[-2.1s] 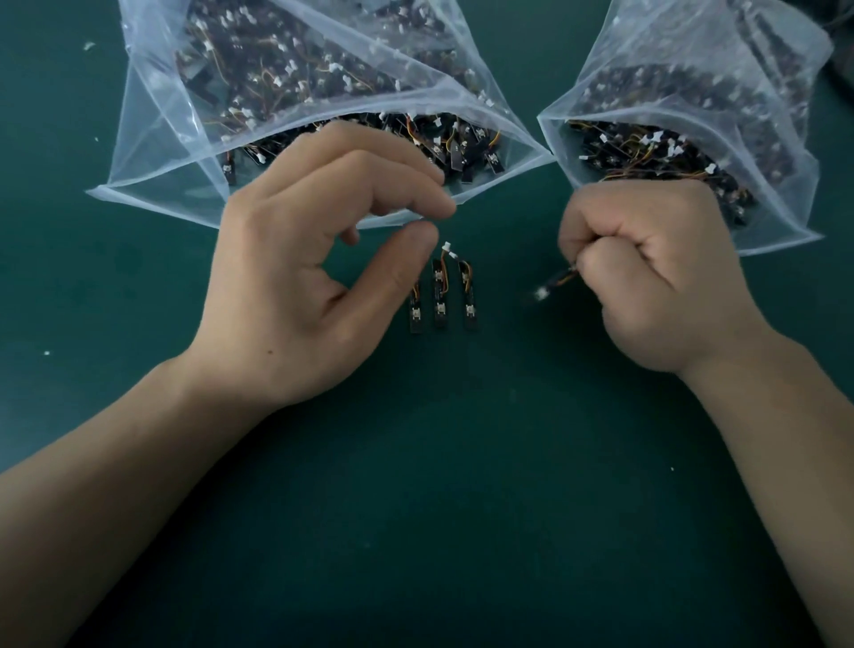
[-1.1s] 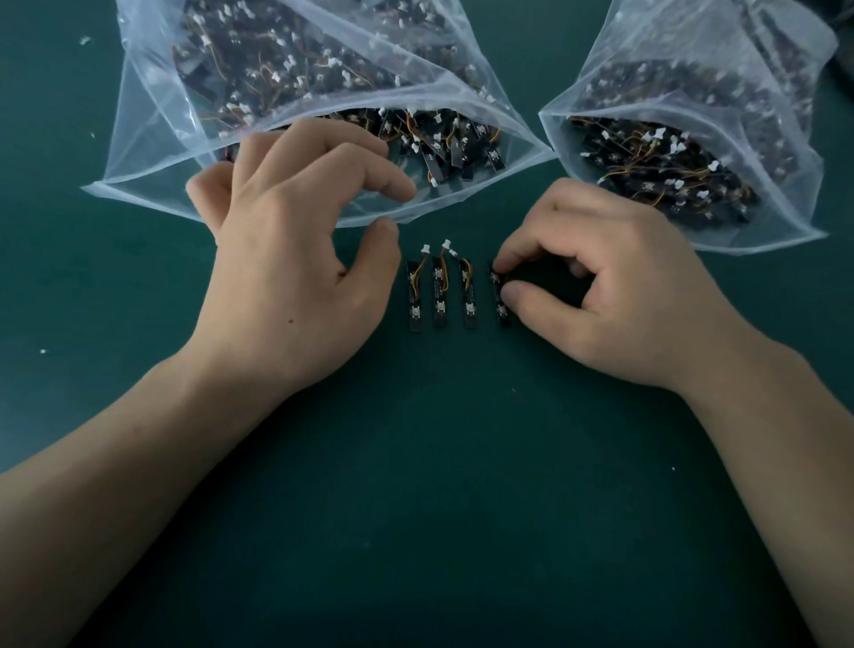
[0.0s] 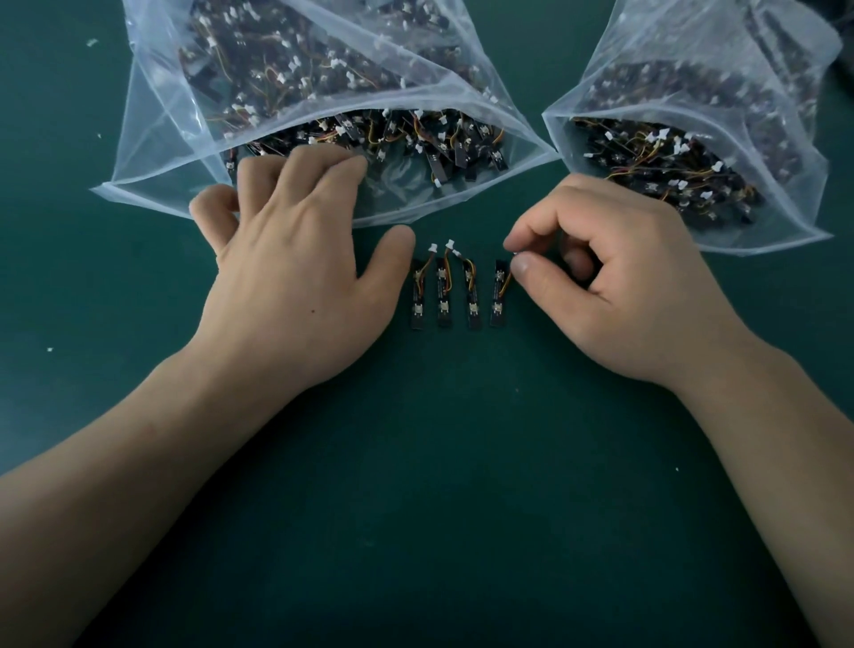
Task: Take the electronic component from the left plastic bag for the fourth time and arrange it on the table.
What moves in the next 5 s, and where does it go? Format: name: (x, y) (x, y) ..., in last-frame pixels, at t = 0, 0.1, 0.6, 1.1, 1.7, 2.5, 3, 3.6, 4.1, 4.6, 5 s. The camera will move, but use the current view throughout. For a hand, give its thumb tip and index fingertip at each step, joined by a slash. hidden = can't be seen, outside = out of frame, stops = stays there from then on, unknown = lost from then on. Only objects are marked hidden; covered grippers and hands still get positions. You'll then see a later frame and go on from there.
black circuit strip with orange wires: (418, 294) (418, 294) (418, 294) (413, 311) (414, 298) (414, 298) (401, 297) (400, 270) (404, 285) stops
black circuit strip with orange wires: hidden hidden (442, 226) (440, 235) (422, 177) (480, 233) (545, 199) (531, 247) (530, 296) (521, 287) (505, 279)
left hand: (400, 218)/(355, 166) (398, 211)/(360, 154) (386, 170)/(389, 148) (425, 249)/(456, 207) (406, 202)/(434, 154) (447, 231)/(453, 210) (404, 293)/(423, 272) (412, 287)/(429, 273) (449, 312)/(454, 218) (441, 318)/(460, 201) (464, 321)/(460, 215)
right hand: (521, 258)/(515, 252) (520, 257)/(514, 251) (541, 219)/(536, 216) (533, 221)/(527, 227) (535, 219)/(531, 220) (521, 226)/(518, 233) (546, 211)/(543, 220) (533, 258)/(528, 266) (496, 321)/(509, 293) (510, 319)/(524, 296) (495, 311)/(505, 289)

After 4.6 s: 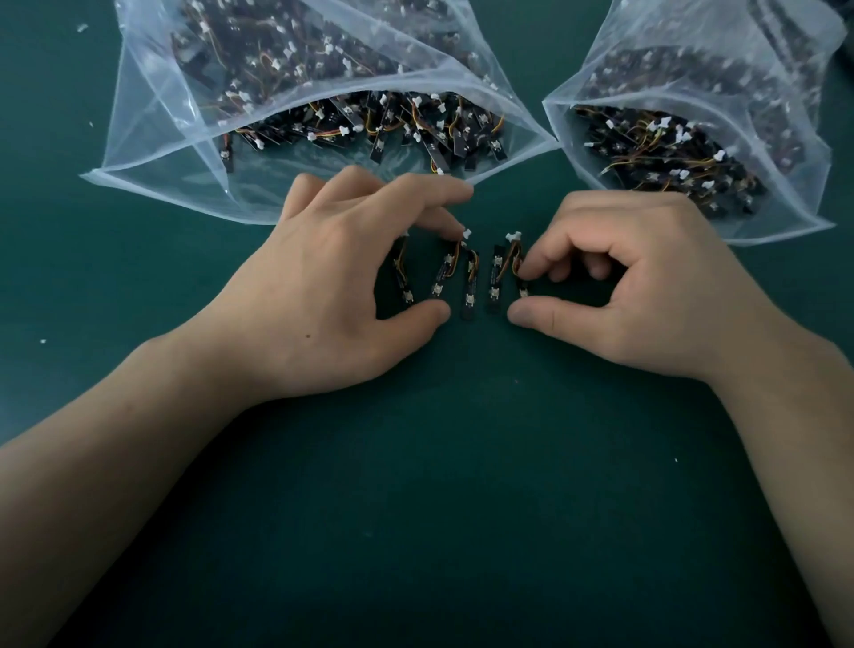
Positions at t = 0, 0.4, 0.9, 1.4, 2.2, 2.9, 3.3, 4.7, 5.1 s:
black circuit strip with orange wires: (520, 278) (505, 270) (504, 270) (503, 269) (509, 267) (517, 271) (510, 271) stops
bunch of black wired circuit strips: hidden hidden hidden hidden hidden hidden hidden (421, 136) (406, 149)
left hand: (439, 309)/(459, 190) (463, 312)/(459, 205) (465, 312)/(453, 197) (415, 287)/(433, 180) (401, 285)/(434, 223) (368, 174)/(427, 122) (443, 146)/(462, 107) (411, 132)/(413, 110) (408, 139)/(401, 125)
right hand: (509, 310)/(523, 287) (494, 302)/(504, 279) (495, 303)/(518, 288) (498, 297)/(512, 275) (502, 296)/(519, 288) (511, 257)/(524, 263) (518, 251)/(523, 263) (514, 241)/(520, 265) (514, 240)/(518, 265)

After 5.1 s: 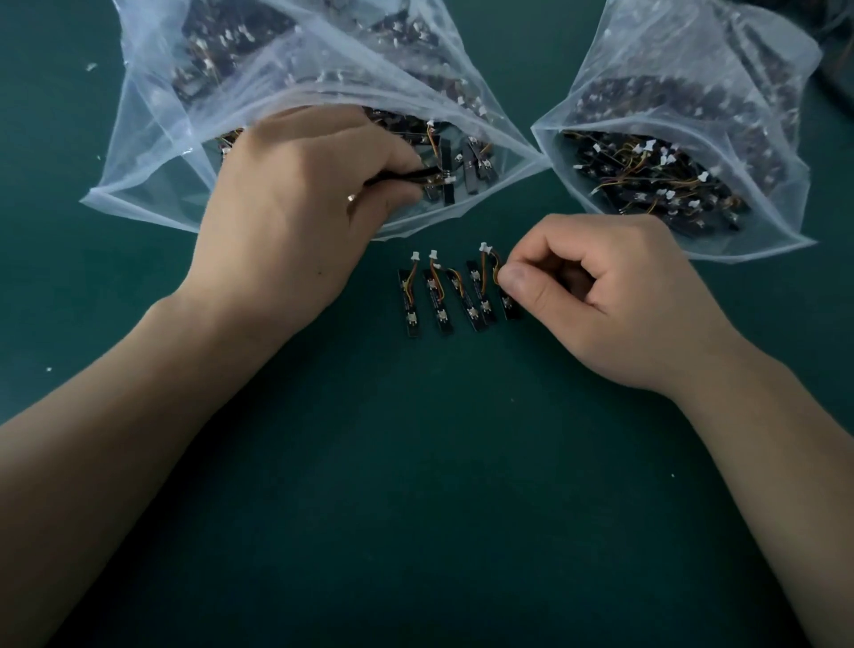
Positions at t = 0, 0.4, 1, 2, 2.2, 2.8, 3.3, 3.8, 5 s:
bunch of black wired circuit strips: (400, 178) (356, 287) (363, 378) (353, 368) (376, 399) hidden hidden hidden hidden
black circuit strip with orange wires: hidden hidden hidden (426, 432) (456, 409) (461, 387) (453, 375) (453, 378) (459, 392)
left hand: (401, 168)/(395, 154) (390, 285)/(379, 283) (373, 237)/(376, 312) (406, 378)/(368, 375) (456, 427)/(400, 394) (415, 375)/(398, 383) (418, 376)/(399, 376) (411, 365)/(394, 374) (436, 360)/(424, 382)
right hand: (507, 262)/(511, 285) (504, 264)/(511, 287) (398, 391)/(412, 347) (485, 411)/(499, 406) (496, 401)/(512, 408) (496, 374)/(515, 385) (486, 370)/(490, 369) (486, 382)/(496, 375) (471, 388)/(507, 390)

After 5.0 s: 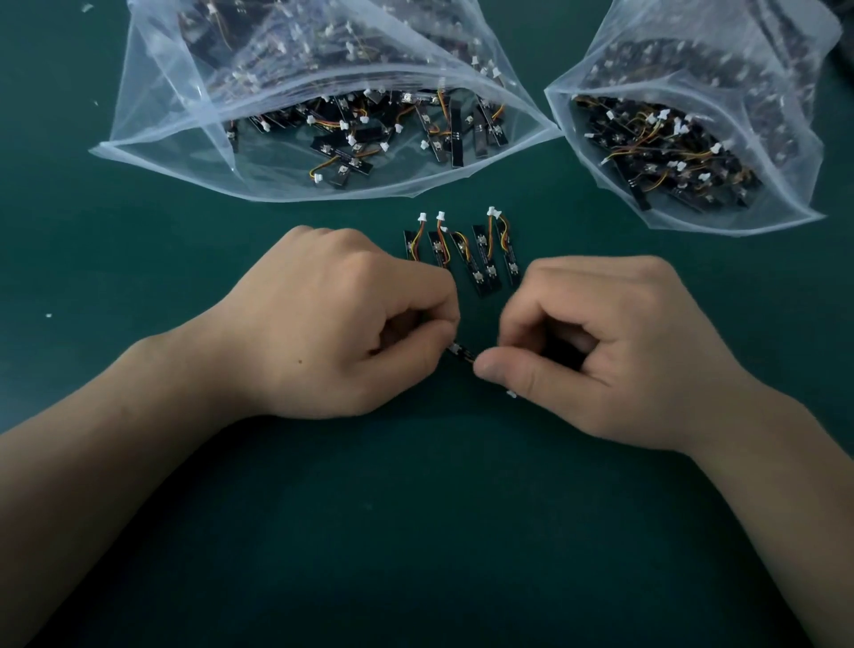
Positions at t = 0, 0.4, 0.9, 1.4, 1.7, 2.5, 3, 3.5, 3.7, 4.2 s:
bunch of black wired circuit strips: hidden hidden (395, 394) (395, 394) (395, 394) (395, 394) (395, 394) (388, 388) (396, 376) (393, 379)
black circuit strip with orange wires: (463, 353) (496, 349) (507, 340) (526, 339) (523, 333) (529, 328) (543, 365) stops
black circuit strip with orange wires: hidden hidden hidden hidden hidden hidden hidden hidden (446, 331) (474, 333)
left hand: (441, 320)/(428, 342) (460, 334)/(469, 324) (421, 331)/(438, 348) (422, 330)/(440, 347) (422, 333)/(440, 347) (422, 330)/(440, 347) (427, 338)/(434, 351) (408, 330)/(435, 340) (424, 315)/(439, 320) (458, 307)/(446, 293)
right hand: (476, 347)/(511, 353) (527, 347)/(558, 358) (535, 344)/(567, 359) (546, 312)/(555, 329) (540, 356)/(518, 325) (538, 348)/(521, 312) (557, 331)/(566, 309) (532, 302)/(547, 306) (476, 353)/(479, 312) (463, 335)/(481, 314)

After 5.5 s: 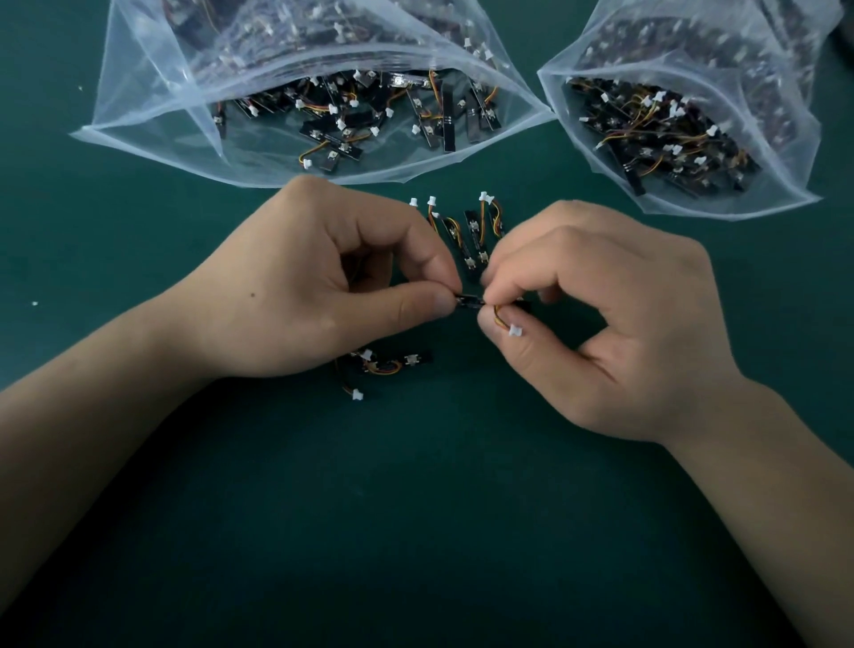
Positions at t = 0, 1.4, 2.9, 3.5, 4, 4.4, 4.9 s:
black circuit strip with orange wires: (474, 302) (472, 298) (465, 315) (470, 298) (488, 320) (479, 317) (479, 304)
left hand: (452, 303)/(445, 301) (433, 281)/(444, 290) (447, 335)/(429, 341) (452, 320)/(456, 302) (456, 320)/(458, 310) (455, 315)/(452, 311) (451, 315)/(454, 295)
right hand: (501, 293)/(502, 301) (514, 309)/(520, 306) (482, 291)/(484, 301) (499, 274)/(500, 299) (502, 291)/(510, 317) (507, 296)/(476, 282) (502, 296)/(496, 296)

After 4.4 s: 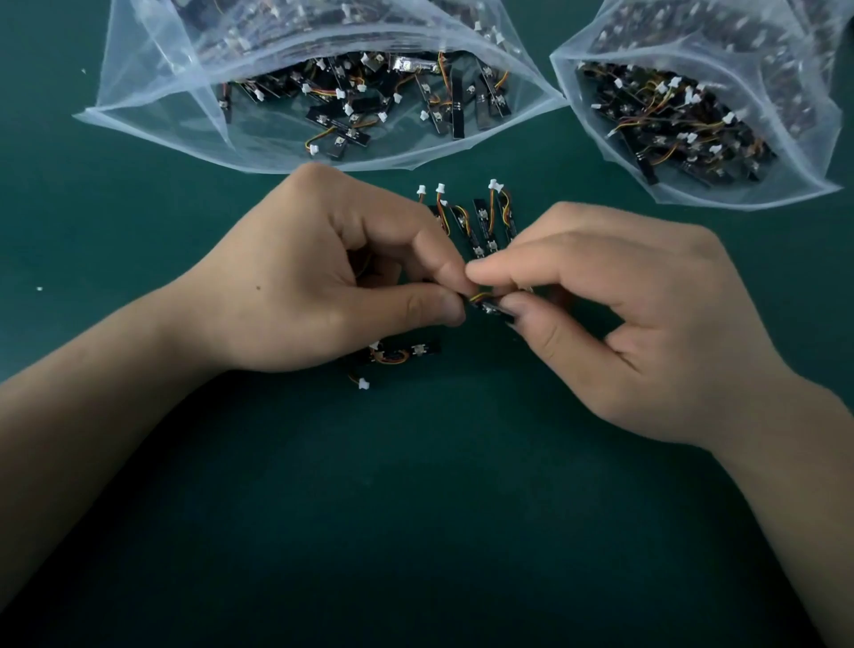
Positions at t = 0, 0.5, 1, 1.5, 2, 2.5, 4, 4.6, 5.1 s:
black circuit strip with orange wires: (488, 306) (488, 292) (486, 307) (489, 308) (475, 277) (476, 255) (489, 254) (506, 347) (507, 339)
left hand: (464, 304)/(461, 299) (461, 303)/(463, 283) (452, 308)/(482, 291) (458, 310)/(477, 302) (460, 291)/(474, 283) (455, 271)/(453, 262) (471, 277)/(490, 241) (458, 240)/(468, 247) (449, 258)/(468, 242)
right hand: (517, 285)/(485, 271) (512, 285)/(506, 285) (519, 278)/(507, 282) (526, 289)/(512, 298) (499, 276)/(504, 287) (506, 255)/(502, 276) (525, 240)/(539, 202) (524, 287)/(516, 258) (501, 352)/(521, 330)

